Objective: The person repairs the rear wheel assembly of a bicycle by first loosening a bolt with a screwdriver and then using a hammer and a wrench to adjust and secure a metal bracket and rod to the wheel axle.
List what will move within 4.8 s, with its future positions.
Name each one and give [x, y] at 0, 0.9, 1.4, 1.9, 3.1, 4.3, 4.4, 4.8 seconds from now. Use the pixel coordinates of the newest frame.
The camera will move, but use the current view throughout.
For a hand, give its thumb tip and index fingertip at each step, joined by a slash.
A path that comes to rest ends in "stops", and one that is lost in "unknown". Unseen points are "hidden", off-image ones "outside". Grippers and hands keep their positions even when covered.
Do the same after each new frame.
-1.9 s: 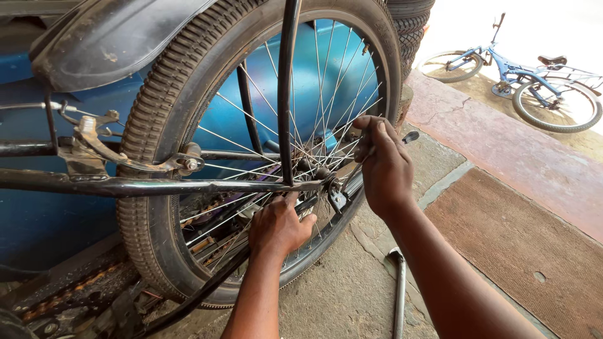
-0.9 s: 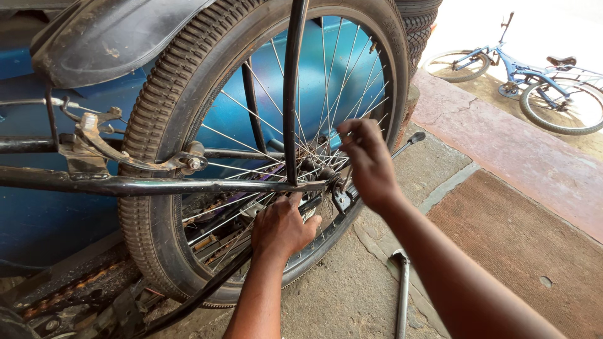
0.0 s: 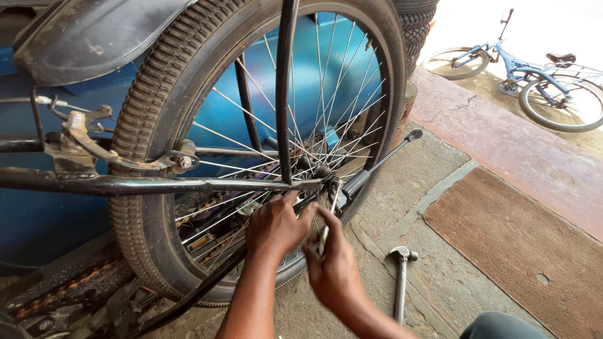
silver open-ended wrench: [331, 213] [333, 210] [367, 182] [336, 195] [367, 188] [333, 207] stops
right hand: [310, 246]/[326, 211] [314, 242]/[321, 221] [386, 171]/[388, 185] [332, 201]/[333, 192] [385, 181]/[381, 197] [316, 251]/[320, 235] [313, 250]/[323, 233] [311, 253]/[322, 237]

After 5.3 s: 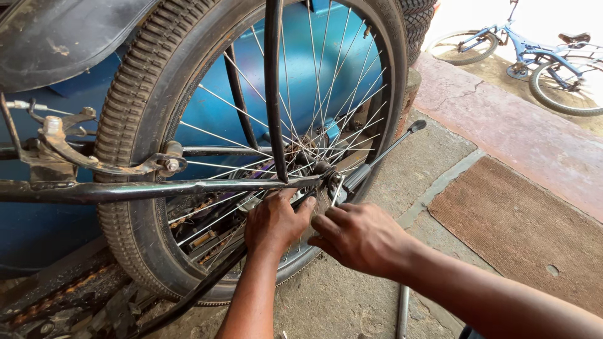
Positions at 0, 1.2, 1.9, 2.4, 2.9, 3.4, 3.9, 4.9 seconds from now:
silver open-ended wrench: [334, 196] [329, 201] [332, 198] [331, 194] [357, 194] [356, 166] [354, 197] outside
right hand: [310, 244]/[322, 230] [309, 248]/[319, 238] [312, 243]/[320, 230] [311, 238]/[315, 224] [375, 199]/[375, 211] [372, 140]/[369, 141] [348, 217]/[357, 207] [415, 301]/[434, 305]

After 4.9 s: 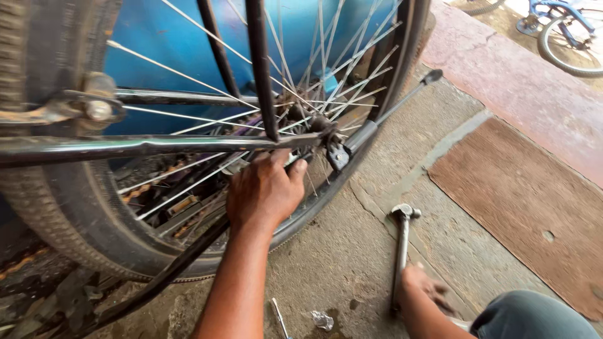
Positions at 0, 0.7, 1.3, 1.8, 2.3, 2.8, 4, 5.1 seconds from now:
steel open-ended spanner: hidden [397, 146] [350, 117] [342, 122] [365, 122] [359, 120] [370, 132] [368, 155]
right hand: [408, 272]/[427, 276] [428, 116]/[423, 116] [368, 39]/[356, 41] [342, 38]/[338, 45] [391, 70]/[391, 90] [364, 48]/[379, 65] [392, 93]/[392, 120] [388, 160]/[388, 160]

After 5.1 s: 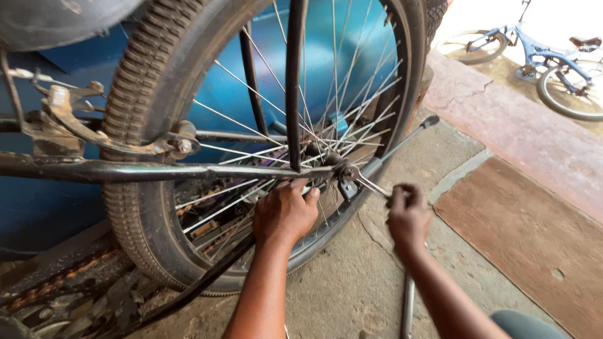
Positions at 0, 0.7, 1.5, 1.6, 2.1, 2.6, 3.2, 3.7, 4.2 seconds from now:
steel open-ended spanner: [374, 186] [340, 173] [340, 205] [344, 180] [368, 182] [362, 159] [359, 194] [351, 194] [345, 187]
left hand: [315, 191]/[304, 184] [314, 192]/[304, 182] [316, 192]/[302, 183] [316, 192]/[304, 183] [313, 191]/[304, 182] [317, 189]/[304, 181] [340, 188]/[299, 181] [342, 202]/[307, 210] [343, 199]/[307, 203]
right hand: [391, 191]/[391, 190] [336, 168]/[352, 170] [327, 239]/[325, 220] [346, 185]/[346, 176] [386, 180]/[385, 180] [375, 123]/[377, 122] [363, 222]/[369, 206] [364, 216]/[355, 208] [352, 169]/[351, 170]

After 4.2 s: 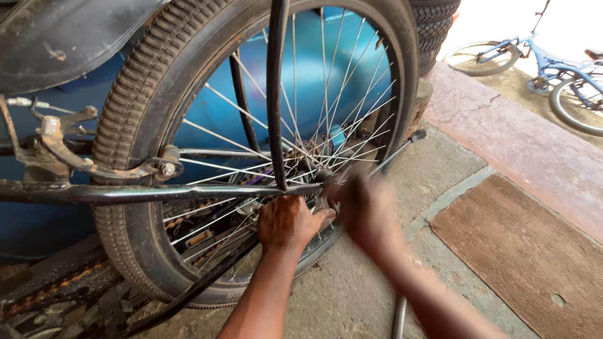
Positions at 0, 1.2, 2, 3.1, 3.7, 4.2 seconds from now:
steel open-ended spanner: [334, 201] [326, 195] [359, 194] [345, 208] [330, 215] [364, 183]
left hand: [333, 211]/[298, 213] [307, 206]/[300, 195] [332, 211]/[298, 216] [331, 212]/[299, 217] [327, 213]/[297, 216] [331, 209]/[296, 206]
right hand: [341, 183]/[340, 184] [303, 236]/[284, 220] [378, 196]/[374, 197] [348, 239]/[351, 225] [313, 263]/[307, 248] [394, 163]/[386, 185]

